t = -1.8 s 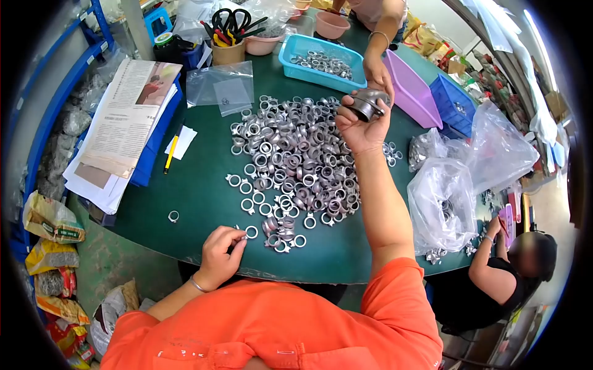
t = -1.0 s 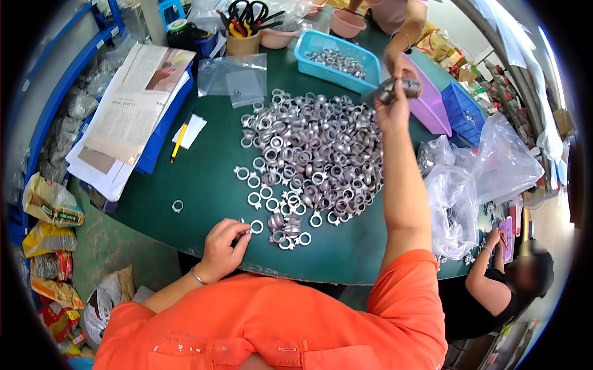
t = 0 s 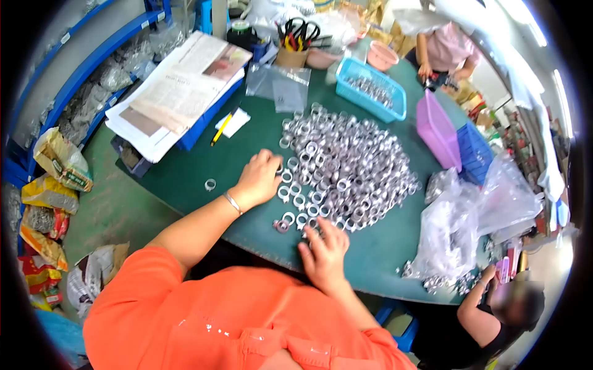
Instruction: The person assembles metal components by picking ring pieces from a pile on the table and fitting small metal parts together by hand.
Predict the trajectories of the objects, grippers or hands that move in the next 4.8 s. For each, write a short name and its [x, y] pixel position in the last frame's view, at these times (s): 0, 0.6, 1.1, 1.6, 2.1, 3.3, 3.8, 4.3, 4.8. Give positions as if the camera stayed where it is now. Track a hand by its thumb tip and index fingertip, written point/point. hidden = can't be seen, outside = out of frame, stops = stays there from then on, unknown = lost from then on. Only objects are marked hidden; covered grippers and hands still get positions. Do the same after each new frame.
silver metal ring: hidden hidden hidden [321, 259] [311, 262] [309, 262] [313, 262] [313, 257] [312, 255]
left hand: [280, 175]/[280, 163] [292, 247]/[303, 226] [294, 239]/[300, 233] [306, 257]/[313, 244] [310, 267]/[307, 266] [301, 269]/[304, 265] [302, 266]/[309, 260] [301, 257]/[305, 251] [299, 254]/[303, 246]
right hand: [303, 246]/[309, 230] [314, 247]/[324, 226] [343, 258]/[345, 252] [322, 263]/[324, 260] [305, 272]/[313, 267] [305, 268]/[313, 255] [319, 264]/[318, 254] [313, 262]/[320, 254] [310, 262]/[325, 249]

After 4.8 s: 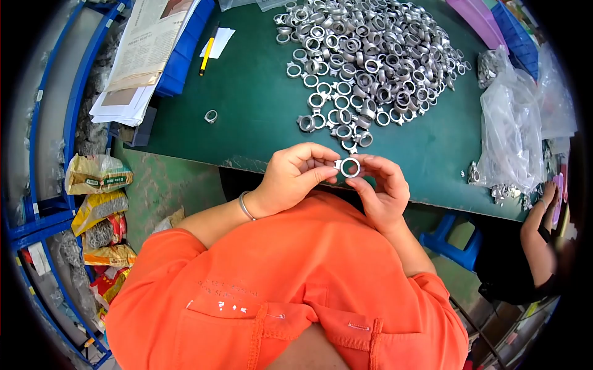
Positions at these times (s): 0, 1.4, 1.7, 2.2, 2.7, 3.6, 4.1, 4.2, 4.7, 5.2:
silver metal ring: [349, 167] [317, 166] [317, 173] [320, 176] [313, 179] [314, 169] [314, 164] [315, 166] [306, 162] hidden
silver metal ring: [365, 140] [346, 159] [347, 168] [344, 168] hidden hidden hidden hidden hidden hidden
silver metal ring: [348, 143] [348, 143] [348, 143] [348, 143] [343, 136] [341, 166] [355, 152] [335, 162] [314, 177] [313, 172]
silver metal ring: hidden hidden hidden hidden hidden [341, 143] [341, 143] [341, 143] [342, 155] [329, 138]
left hand: [331, 169]/[335, 157] [339, 170]/[341, 165] [338, 176]/[340, 172] [327, 156]/[338, 165] [318, 160]/[320, 164] [330, 177]/[332, 170] [311, 140]/[331, 150] [315, 140]/[333, 151] [325, 159]/[326, 160] [322, 153]/[323, 157]
right hand: [349, 178]/[364, 156] [345, 172]/[352, 163] [356, 163]/[345, 155] [346, 179]/[355, 165] [347, 146]/[348, 137] [355, 160]/[346, 151] [354, 166]/[360, 153] [341, 176]/[338, 166] [341, 164]/[345, 156] [348, 152]/[346, 145]

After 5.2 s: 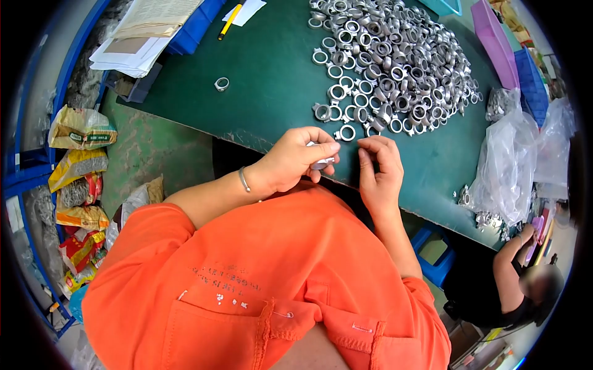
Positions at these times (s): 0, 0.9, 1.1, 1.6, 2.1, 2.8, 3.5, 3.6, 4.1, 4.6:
silver metal ring: [347, 133] [351, 162] [346, 172] [334, 192] [311, 211] hidden hidden hidden hidden hidden
silver metal ring: hidden hidden hidden hidden [361, 122] [356, 168] [352, 190] [352, 188] hidden hidden
silver metal ring: hidden [373, 136] [373, 136] [373, 136] [373, 136] [373, 136] [373, 136] [373, 136] [367, 143] [347, 173]
left hand: [337, 146]/[336, 150] [328, 162]/[332, 166] [341, 178]/[342, 176] [322, 195]/[323, 189] [312, 189]/[320, 198] [334, 203]/[338, 194] [340, 193]/[346, 186] [340, 188]/[348, 178] [335, 164]/[338, 161] [340, 182]/[340, 177]
right hand: [361, 151]/[361, 143] [351, 172]/[350, 166] [343, 185]/[349, 176] [342, 189]/[338, 172] [330, 214]/[327, 210] [356, 176]/[359, 173] [359, 183]/[354, 172] [357, 186]/[359, 173] [365, 154]/[369, 150] [346, 182]/[347, 175]

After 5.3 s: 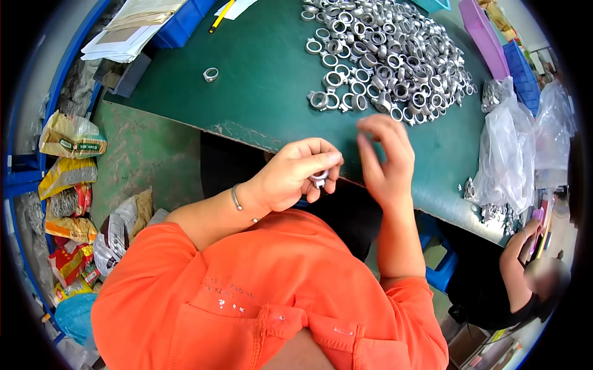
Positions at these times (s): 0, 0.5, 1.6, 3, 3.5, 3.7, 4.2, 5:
silver metal ring: [359, 103] [347, 151] [352, 159] hidden hidden hidden hidden hidden
silver metal ring: hidden hidden hidden [389, 107] [364, 138] [357, 150] [357, 159] [337, 189]
left hand: [331, 151]/[340, 157] [337, 155]/[338, 155] [340, 168]/[342, 164] [333, 117]/[334, 120] [349, 149]/[349, 147] [350, 155]/[351, 154] [346, 165]/[348, 163] [332, 170]/[342, 178]
right hand: [364, 138]/[364, 127] [345, 163]/[346, 157] [346, 171]/[351, 148] [384, 113]/[392, 105] [369, 145]/[372, 137] [357, 164]/[362, 158] [353, 166]/[357, 160] [343, 195]/[351, 188]

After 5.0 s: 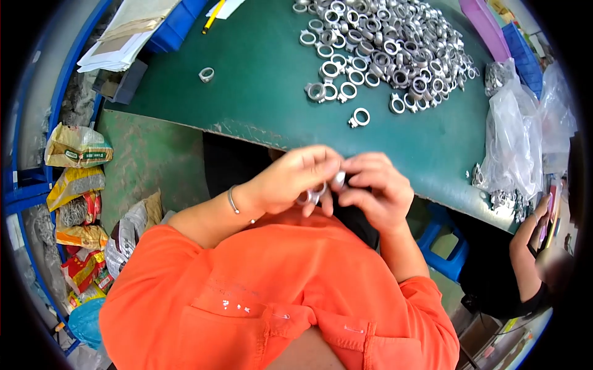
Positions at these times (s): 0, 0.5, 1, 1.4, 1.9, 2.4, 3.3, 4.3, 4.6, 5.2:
silver metal ring: [360, 117] [361, 131] [358, 152] [355, 141] [365, 119] [344, 130] [320, 114] [309, 105] [312, 111] [310, 125]
silver metal ring: [397, 105] [397, 105] [397, 105] [397, 105] [397, 105] [397, 105] [355, 130] [316, 145] [316, 149] [317, 157]
silver metal ring: [348, 90] [348, 90] [348, 90] [348, 90] [348, 90] [348, 90] [348, 90] [347, 115] [348, 117] [325, 134]
left hand: [333, 161]/[344, 170] [322, 166]/[325, 165] [348, 162]/[353, 158] [346, 153]/[345, 155] [341, 131]/[342, 123] [336, 126]/[346, 134] [350, 130]/[350, 127] [332, 106]/[336, 113] [340, 123]/[340, 124] [318, 104]/[337, 120]
right hand: [346, 187]/[353, 179] [368, 144]/[371, 136] [357, 167]/[365, 160] [346, 167]/[351, 125] [369, 137]/[373, 114] [379, 123]/[381, 109] [356, 132]/[359, 121] [348, 122]/[353, 118] [348, 125]/[353, 117] [337, 146]/[337, 137]

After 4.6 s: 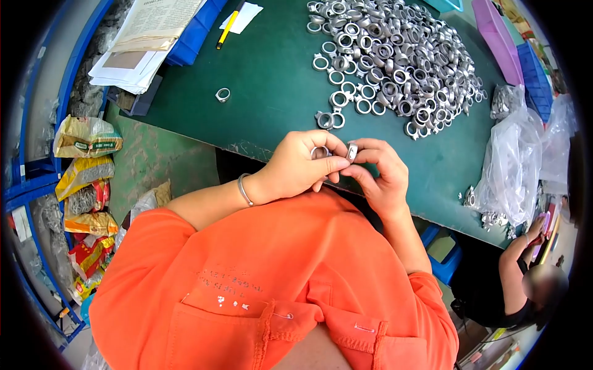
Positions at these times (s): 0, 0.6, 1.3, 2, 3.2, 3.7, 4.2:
silver metal ring: [351, 153] [330, 169] hidden hidden hidden hidden hidden
silver metal ring: [337, 120] [337, 120] [359, 148] [352, 162] [304, 148] [310, 159] hidden
silver metal ring: [325, 120] [325, 120] [325, 120] [325, 120] [336, 145] [345, 157] [303, 152]
silver metal ring: hidden hidden [327, 128] [327, 128] [327, 128] [327, 128] [340, 131]
left hand: [343, 160]/[344, 159] [326, 140]/[341, 155] [297, 151]/[306, 154] [304, 196]/[302, 187] [325, 152]/[328, 152] [329, 167]/[334, 160] [316, 155]/[319, 156]
right hand: [350, 161]/[355, 156] [338, 184]/[338, 179] [363, 158]/[362, 153] [350, 171]/[353, 166] [333, 158]/[338, 150] [348, 151]/[342, 138] [349, 141]/[347, 132]

